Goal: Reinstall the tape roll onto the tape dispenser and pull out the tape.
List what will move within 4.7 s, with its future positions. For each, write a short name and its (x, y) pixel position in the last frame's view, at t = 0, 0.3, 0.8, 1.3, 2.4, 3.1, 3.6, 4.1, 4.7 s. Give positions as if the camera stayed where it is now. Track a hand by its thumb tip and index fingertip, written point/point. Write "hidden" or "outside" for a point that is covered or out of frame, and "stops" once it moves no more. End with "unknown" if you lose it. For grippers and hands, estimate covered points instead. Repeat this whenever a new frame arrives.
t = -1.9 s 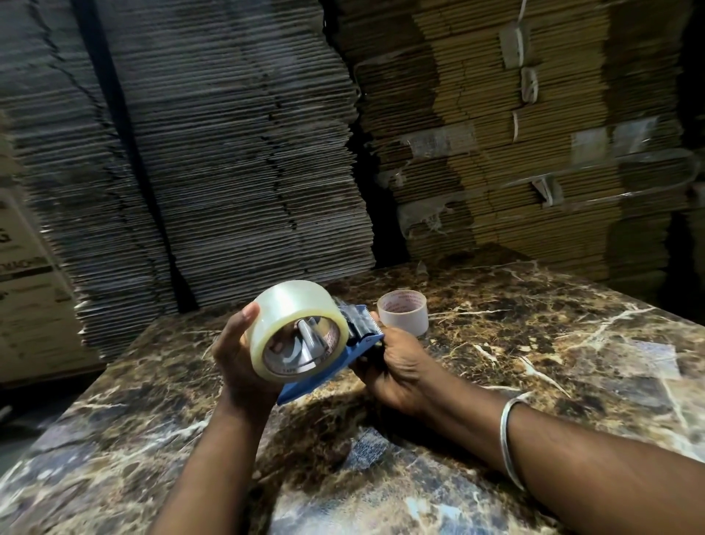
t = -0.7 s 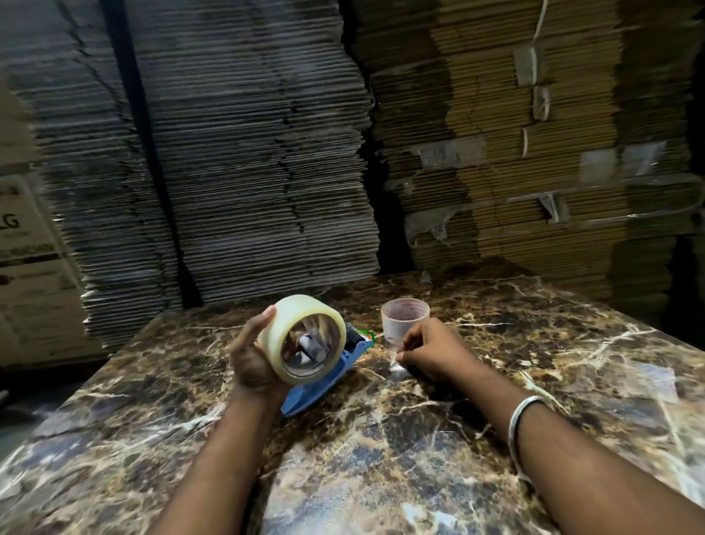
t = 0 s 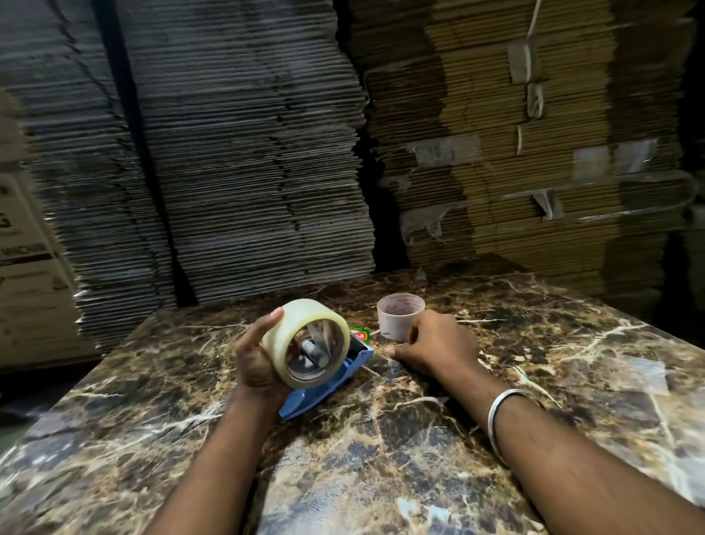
clear packing tape roll: (308, 343) (310, 342) (330, 338) (355, 334) (361, 352) (358, 359) (341, 355) (341, 354) (337, 370)
blue tape dispenser: (329, 383) (330, 383) (337, 385) (365, 388) (367, 401) (361, 406) (343, 394) (361, 384) (375, 400)
left hand: (282, 310)/(315, 317) (283, 309)/(316, 314) (315, 300)/(326, 314) (344, 298)/(360, 316) (358, 374)/(344, 378) (354, 398)/(350, 384) (342, 312)/(353, 340) (335, 312)/(346, 337) (325, 336)/(341, 346)
right hand: (385, 350)/(412, 338) (384, 351)/(408, 343) (369, 336)/(379, 335) (357, 309)/(351, 321) (371, 379)/(360, 362) (367, 401)/(363, 381) (338, 402)/(354, 382) (377, 295)/(385, 328) (376, 323)/(374, 338)

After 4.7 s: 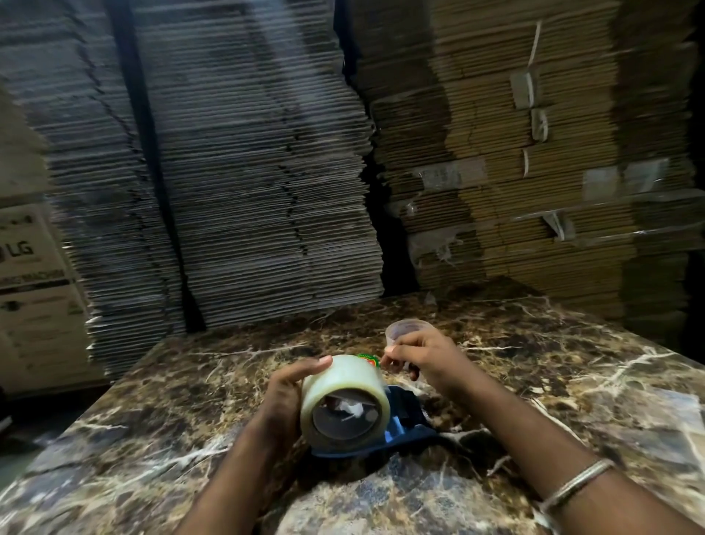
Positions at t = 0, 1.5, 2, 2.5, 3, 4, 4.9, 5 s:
clear packing tape roll: (345, 404) (347, 402) (347, 401) (347, 402) (335, 400) (324, 406) stops
blue tape dispenser: (384, 437) (386, 438) (385, 435) (383, 434) (375, 433) (363, 435) stops
left hand: (332, 367)/(349, 377) (334, 367)/(346, 373) (336, 363)/(353, 375) (327, 381)/(348, 381) (327, 354)/(335, 370) (305, 387)/(319, 382) (296, 363)/(320, 383) (295, 364)/(323, 382)
right hand: (385, 352)/(383, 368) (395, 375)/(407, 378) (382, 379)/(379, 382) (395, 384)/(401, 386) (400, 387)/(413, 373) (407, 390)/(420, 372) (409, 408)/(415, 384) (405, 411)/(414, 385)

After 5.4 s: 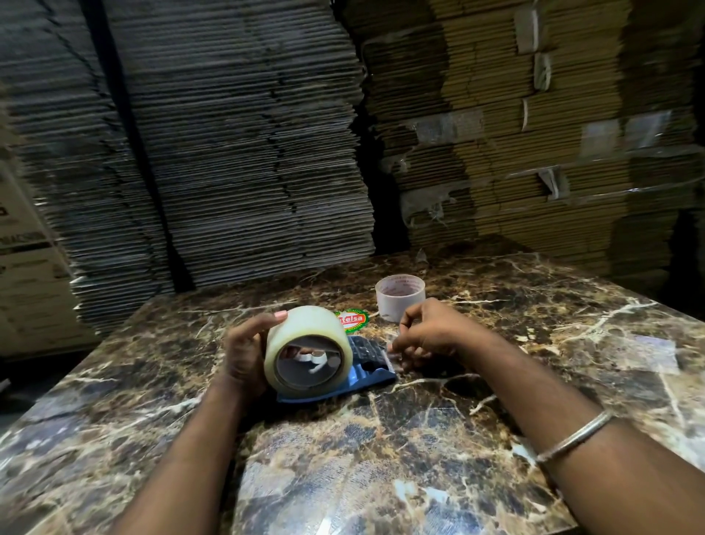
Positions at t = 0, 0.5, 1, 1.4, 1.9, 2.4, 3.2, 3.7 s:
left hand: (284, 314)/(313, 324) (286, 316)/(310, 334) (259, 291)/(294, 319) (239, 305)/(276, 330) (260, 368)/(276, 356) (272, 397)/(288, 343) (297, 402)/(300, 362) (288, 388)/(288, 368)
right hand: (387, 350)/(400, 339) (389, 362)/(390, 342) (390, 350)/(387, 338) (396, 353)/(390, 348) (399, 351)/(388, 340) (387, 356)/(373, 333) (369, 380)/(380, 346) (364, 373)/(376, 354)

